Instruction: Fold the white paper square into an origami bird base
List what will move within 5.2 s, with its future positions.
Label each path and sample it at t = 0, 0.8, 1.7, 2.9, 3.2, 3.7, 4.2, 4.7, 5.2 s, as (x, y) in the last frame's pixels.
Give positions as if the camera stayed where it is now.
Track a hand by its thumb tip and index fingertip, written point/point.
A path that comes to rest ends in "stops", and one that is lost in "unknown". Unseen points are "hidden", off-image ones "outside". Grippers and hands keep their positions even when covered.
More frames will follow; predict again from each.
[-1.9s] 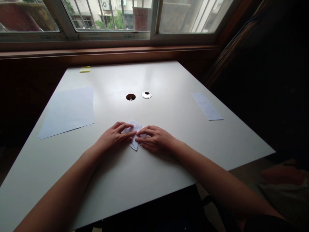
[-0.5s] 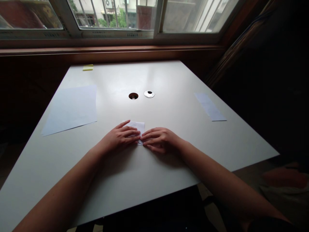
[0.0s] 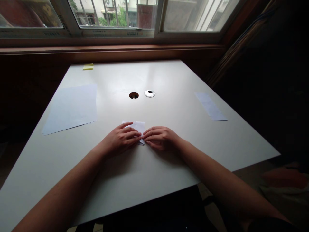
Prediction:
folded white origami paper: (137, 131) (133, 129) (132, 128) (137, 129) (140, 129) (141, 128) (142, 128) (142, 128) (144, 128)
left hand: (136, 141)/(143, 139) (137, 138)/(141, 137) (138, 136)/(139, 136) (136, 136)/(141, 135) (134, 137)/(139, 138) (135, 143)/(141, 142) (136, 147)/(143, 146) (136, 149)/(143, 148) (136, 144)/(146, 141)
right hand: (148, 142)/(144, 142) (147, 140)/(145, 139) (147, 135)/(146, 136) (150, 134)/(147, 132) (148, 137)/(143, 134) (147, 140)/(141, 137) (148, 139)/(142, 136) (148, 139)/(142, 136) (148, 139)/(144, 135)

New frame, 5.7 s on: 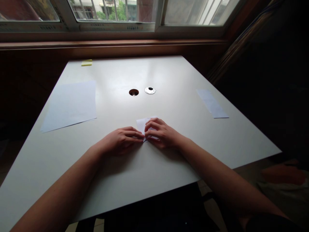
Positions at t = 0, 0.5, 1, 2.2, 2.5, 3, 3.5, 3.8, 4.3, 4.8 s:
left hand: (136, 143)/(147, 142) (136, 145)/(146, 144) (135, 143)/(146, 143) (136, 142)/(147, 142) (136, 143)/(147, 141) (137, 143)/(148, 142) (136, 143)/(146, 143) (137, 141)/(144, 140) (140, 140)/(143, 134) (138, 138)/(142, 135)
right hand: (149, 139)/(146, 138) (148, 140)/(147, 139) (148, 140)/(146, 139) (148, 141)/(147, 140) (148, 140)/(146, 138) (147, 139)/(146, 137) (150, 135)/(147, 133) (154, 132)/(153, 133) (153, 129)/(152, 130) (152, 131)/(151, 131)

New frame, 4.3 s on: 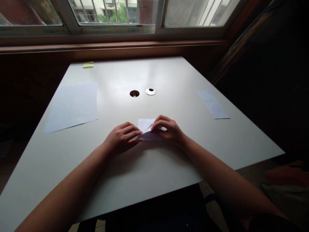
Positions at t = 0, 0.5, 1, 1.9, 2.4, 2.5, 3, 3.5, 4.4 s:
left hand: (141, 141)/(143, 135) (139, 139)/(143, 136) (138, 142)/(148, 139) (141, 146)/(153, 145) (141, 146)/(151, 145) (141, 145)/(150, 144) (142, 142)/(151, 137) (137, 141)/(148, 138) (136, 144)/(147, 143)
right hand: (154, 130)/(153, 131) (153, 132)/(152, 132) (153, 129)/(150, 124) (154, 127)/(154, 124) (160, 121)/(158, 117) (161, 119)/(160, 116) (153, 127)/(149, 125) (151, 132)/(149, 125) (148, 137)/(149, 123)

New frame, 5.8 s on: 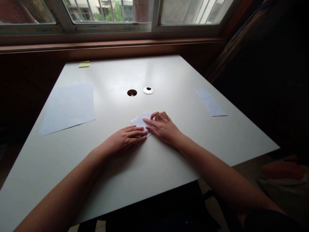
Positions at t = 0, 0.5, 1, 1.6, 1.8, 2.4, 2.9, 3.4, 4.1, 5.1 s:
left hand: (137, 142)/(149, 138) (137, 139)/(145, 133) (136, 135)/(142, 127) (134, 146)/(144, 144) (134, 146)/(144, 145) (132, 147)/(145, 146) (133, 146)/(147, 144) (139, 144)/(147, 135) (139, 140)/(143, 126) (137, 137)/(143, 130)
right hand: (148, 128)/(144, 120) (149, 128)/(143, 122) (149, 128)/(143, 122) (149, 128)/(143, 122) (149, 128)/(144, 122) (149, 128)/(144, 122) (149, 128)/(144, 122) (149, 129)/(143, 122) (149, 129)/(143, 122) (153, 122)/(149, 118)

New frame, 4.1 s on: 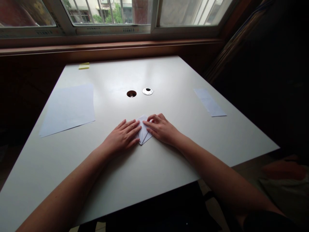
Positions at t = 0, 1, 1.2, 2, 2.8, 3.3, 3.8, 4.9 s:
folded white origami paper: (143, 130) (141, 125) (140, 124) (138, 122) (137, 122) (138, 124) (135, 124) (137, 126)
left hand: (139, 141)/(143, 127) (136, 138)/(143, 131) (138, 138)/(143, 130) (137, 141)/(144, 134) (137, 144)/(144, 135) (133, 134)/(137, 130) (134, 137)/(133, 129) (127, 135)/(136, 130)
right hand: (148, 130)/(143, 123) (152, 123)/(149, 119) (150, 127)/(147, 122) (150, 126)/(145, 119) (146, 122)/(142, 115) (146, 122)/(144, 117) (144, 125)/(139, 123) (145, 127)/(140, 126)

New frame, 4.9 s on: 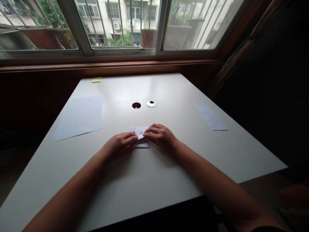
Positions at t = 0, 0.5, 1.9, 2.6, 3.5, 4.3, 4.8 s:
left hand: (131, 144)/(139, 139) (136, 140)/(141, 137) (130, 137)/(134, 136) (132, 138)/(136, 132) (135, 141)/(140, 140) stops
right hand: (148, 137)/(143, 136) (146, 137)/(142, 137) (154, 132)/(151, 131) (155, 132)/(152, 131) (145, 141)/(144, 139) (150, 137)/(147, 135) (145, 140)/(144, 138)

